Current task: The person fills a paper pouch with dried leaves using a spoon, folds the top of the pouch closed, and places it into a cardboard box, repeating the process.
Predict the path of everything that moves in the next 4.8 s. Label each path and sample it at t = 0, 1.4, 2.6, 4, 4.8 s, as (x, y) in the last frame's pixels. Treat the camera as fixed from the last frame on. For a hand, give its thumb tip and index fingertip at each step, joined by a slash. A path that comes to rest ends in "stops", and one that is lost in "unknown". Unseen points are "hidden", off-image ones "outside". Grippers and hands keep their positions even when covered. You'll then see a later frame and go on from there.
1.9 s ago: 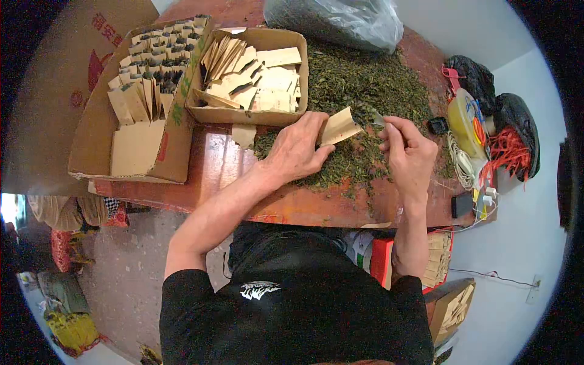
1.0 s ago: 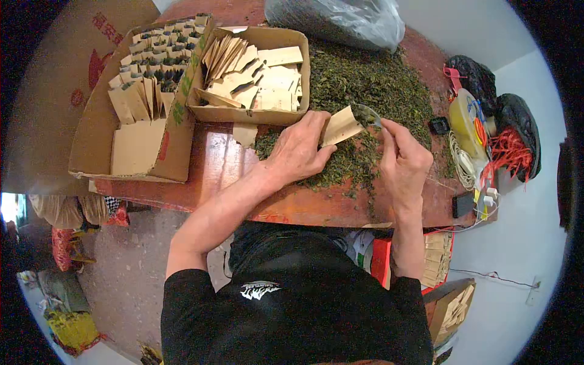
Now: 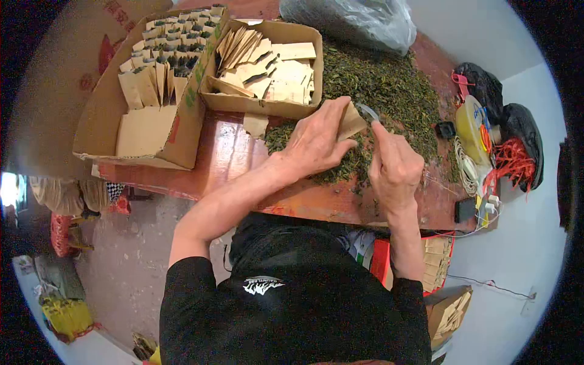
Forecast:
metal spoon: (370, 114) (386, 129) (363, 136) (364, 143) (363, 144)
brown paper pouch: (351, 121) (302, 97) (166, 85) stops
left hand: (352, 142)/(347, 98) (307, 124)/(291, 60) (170, 94)/(155, 67) (161, 98)/(151, 61) (158, 95)/(150, 68)
right hand: (379, 144)/(376, 123) (402, 150)/(402, 137) (380, 151)/(378, 139) (381, 157)/(379, 145) (379, 157)/(377, 146)

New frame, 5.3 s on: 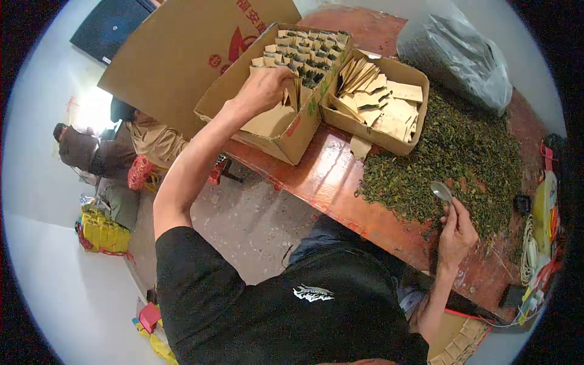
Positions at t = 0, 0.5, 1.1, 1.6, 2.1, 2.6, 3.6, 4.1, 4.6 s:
metal spoon: (443, 193) (443, 194) (443, 196) (442, 195) (445, 197) (445, 196) (470, 190) (491, 160) (474, 159)
brown paper pouch: (405, 91) (405, 91) (405, 91) (405, 91) (414, 93) (412, 90) (453, 171) (442, 177) (442, 175)
left hand: (283, 81)/(287, 78) (286, 79)/(290, 76) (285, 80)/(288, 64) (352, 61)/(360, 49) (404, 92)/(404, 81) (400, 90)/(401, 78) (444, 185)/(452, 154) (434, 191)/(441, 162) (433, 189)/(439, 160)
right hand: (453, 209)/(454, 197) (453, 211)/(454, 199) (453, 211)/(453, 199) (452, 210)/(453, 199) (454, 214)/(456, 203) (454, 213)/(455, 203) (480, 200)/(481, 194) (496, 165)/(498, 162) (480, 159)/(479, 157)

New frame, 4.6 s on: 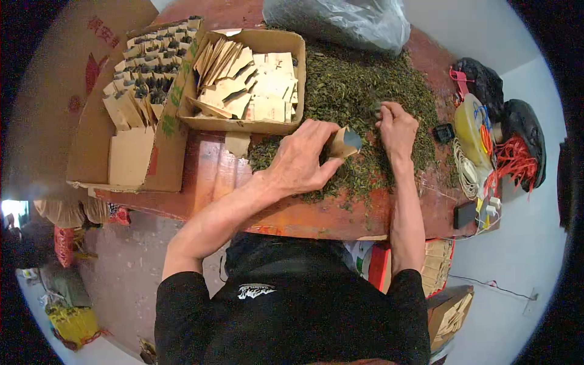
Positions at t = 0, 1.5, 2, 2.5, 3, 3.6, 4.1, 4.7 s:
metal spoon: (376, 108) (387, 130) (375, 129) (369, 125) (393, 135) (365, 129) (374, 127) (395, 129)
right hand: (384, 106)/(382, 104) (401, 130)/(393, 124) (396, 137)/(391, 128) (392, 141)/(388, 129) (405, 140)/(405, 137) (372, 122)/(366, 121) (385, 122)/(379, 120) (406, 124)/(399, 120)

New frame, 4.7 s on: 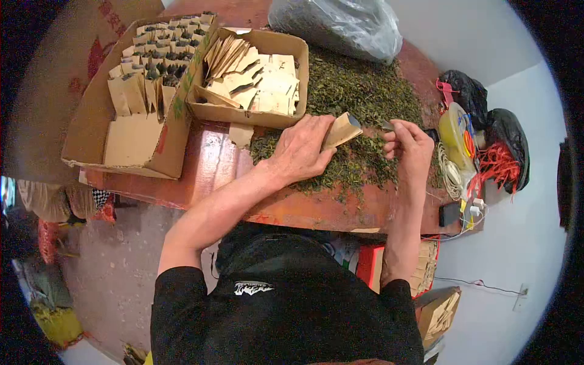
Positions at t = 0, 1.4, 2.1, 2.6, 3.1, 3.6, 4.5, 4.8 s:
metal spoon: (387, 127) (371, 131) (364, 125) (358, 130) (349, 133) (350, 126) (359, 140) (369, 136)
right hand: (398, 123)/(390, 120) (384, 128)/(380, 123) (380, 138)/(376, 126) (372, 144)/(367, 133) (359, 150)/(355, 136) (364, 144)/(359, 129) (373, 158)/(370, 142) (384, 157)/(385, 140)

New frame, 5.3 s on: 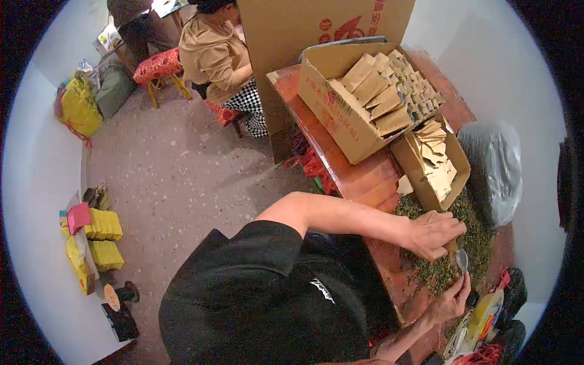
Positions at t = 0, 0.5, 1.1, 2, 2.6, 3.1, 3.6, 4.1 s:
metal spoon: (463, 262) (456, 265) (449, 265) (442, 262) (441, 261) (438, 262) stops
brown paper pouch: (452, 245) (463, 181) (432, 84) (379, 96) (379, 97) (380, 96) hidden hidden
left hand: (440, 251)/(459, 231) (454, 189)/(466, 157) (443, 103)/(434, 72) (385, 103)/(382, 84) (387, 99)/(385, 76) (383, 97)/(383, 75) (418, 97)/(421, 83) (439, 136)/(440, 129)
right hand: (464, 278)/(467, 272) (456, 283)/(460, 275) (450, 281)/(454, 273) (443, 278)/(447, 271) (443, 276)/(445, 269) (440, 277)/(443, 270) stops

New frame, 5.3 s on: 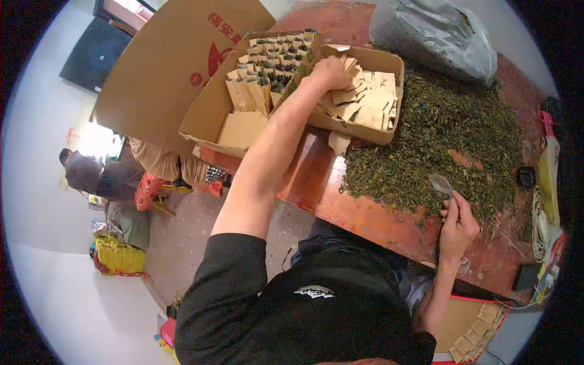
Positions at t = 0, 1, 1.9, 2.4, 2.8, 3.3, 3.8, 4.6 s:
brown paper pouch: hidden hidden (371, 87) (369, 88) (368, 88) (369, 87) (364, 84) (351, 90)
stack of empty paper pouches: (349, 69) (338, 82) hidden hidden hidden hidden hidden hidden
left hand: (348, 79)/(331, 63) (391, 99)/(376, 70) (371, 107)/(364, 75) (358, 115)/(355, 80) (354, 113)/(350, 82) (354, 109)/(348, 80) (353, 101)/(343, 69) (337, 96)/(342, 73)

